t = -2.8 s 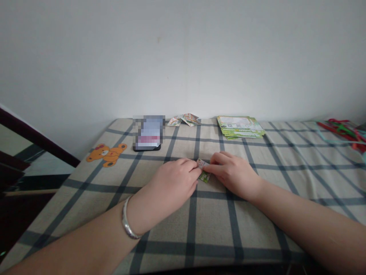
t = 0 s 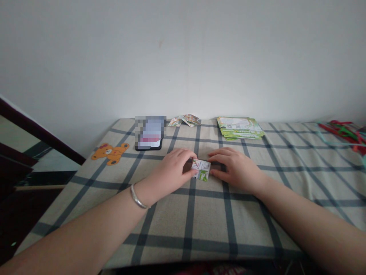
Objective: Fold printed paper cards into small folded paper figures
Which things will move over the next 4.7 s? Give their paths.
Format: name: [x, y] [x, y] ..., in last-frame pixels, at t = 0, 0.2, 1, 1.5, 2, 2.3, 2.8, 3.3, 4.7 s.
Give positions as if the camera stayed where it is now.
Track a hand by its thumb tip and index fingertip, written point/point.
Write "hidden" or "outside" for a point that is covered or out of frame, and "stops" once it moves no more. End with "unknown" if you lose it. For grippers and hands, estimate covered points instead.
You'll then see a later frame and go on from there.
left hand: [195, 169]/[197, 161] [195, 165]/[195, 163] [196, 165]/[198, 167] [197, 176]/[199, 176] [200, 178]/[198, 178] [198, 175]/[197, 175] [195, 173]/[192, 173] [194, 169]/[192, 173] [195, 165]/[196, 164]
right hand: [210, 171]/[207, 163] [210, 172]/[207, 167] [216, 169]/[207, 170] [211, 182]/[204, 180] [211, 180]/[207, 175] [214, 175]/[206, 168] [210, 172]/[210, 171] [210, 167]/[214, 170] [207, 168]/[205, 168]

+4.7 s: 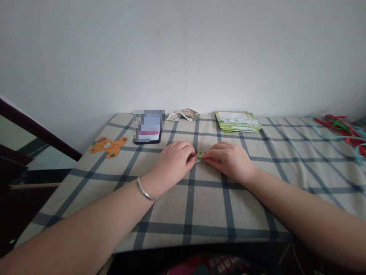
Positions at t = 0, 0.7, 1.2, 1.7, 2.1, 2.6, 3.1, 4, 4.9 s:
left hand: [194, 157]/[194, 157] [196, 163]/[200, 162] [191, 166]/[199, 164] [194, 165]/[197, 166] [191, 167]/[197, 164] [188, 165]/[196, 164] [185, 164]/[195, 167] [190, 163]/[197, 165] [191, 158]/[196, 157]
right hand: [206, 159]/[203, 160] [205, 159]/[204, 160] [207, 160]/[206, 161] [207, 163]/[205, 164] [212, 163]/[206, 163] [217, 163]/[209, 163] [217, 164]/[211, 165] [207, 161]/[203, 159] [206, 161]/[202, 159]

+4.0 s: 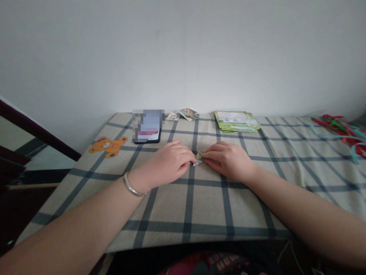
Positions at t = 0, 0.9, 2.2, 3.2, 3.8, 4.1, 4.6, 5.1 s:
left hand: [189, 162]/[197, 164] [191, 158]/[196, 157] [194, 147]/[191, 149] [199, 150]/[198, 149] [195, 155]/[200, 152] [193, 157]/[200, 155] [193, 161]/[199, 162] [194, 157]/[198, 158]
right hand: [207, 161]/[202, 159] [205, 160]/[202, 158] [201, 155]/[202, 156] [201, 155]/[202, 154] [203, 156]/[203, 155] [206, 156]/[203, 156] [205, 160]/[202, 160] [199, 163]/[203, 158]

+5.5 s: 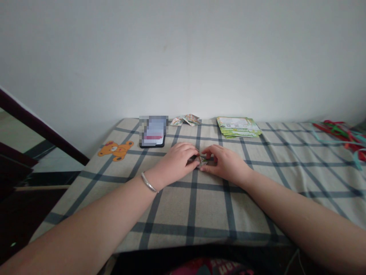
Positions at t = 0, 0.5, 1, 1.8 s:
left hand: [198, 162]/[199, 157] [199, 162]/[197, 158] [200, 159]/[201, 156] [207, 164]/[197, 168]
right hand: [202, 168]/[203, 156] [202, 172]/[204, 165] [205, 163]/[209, 165] [205, 166]/[208, 170]

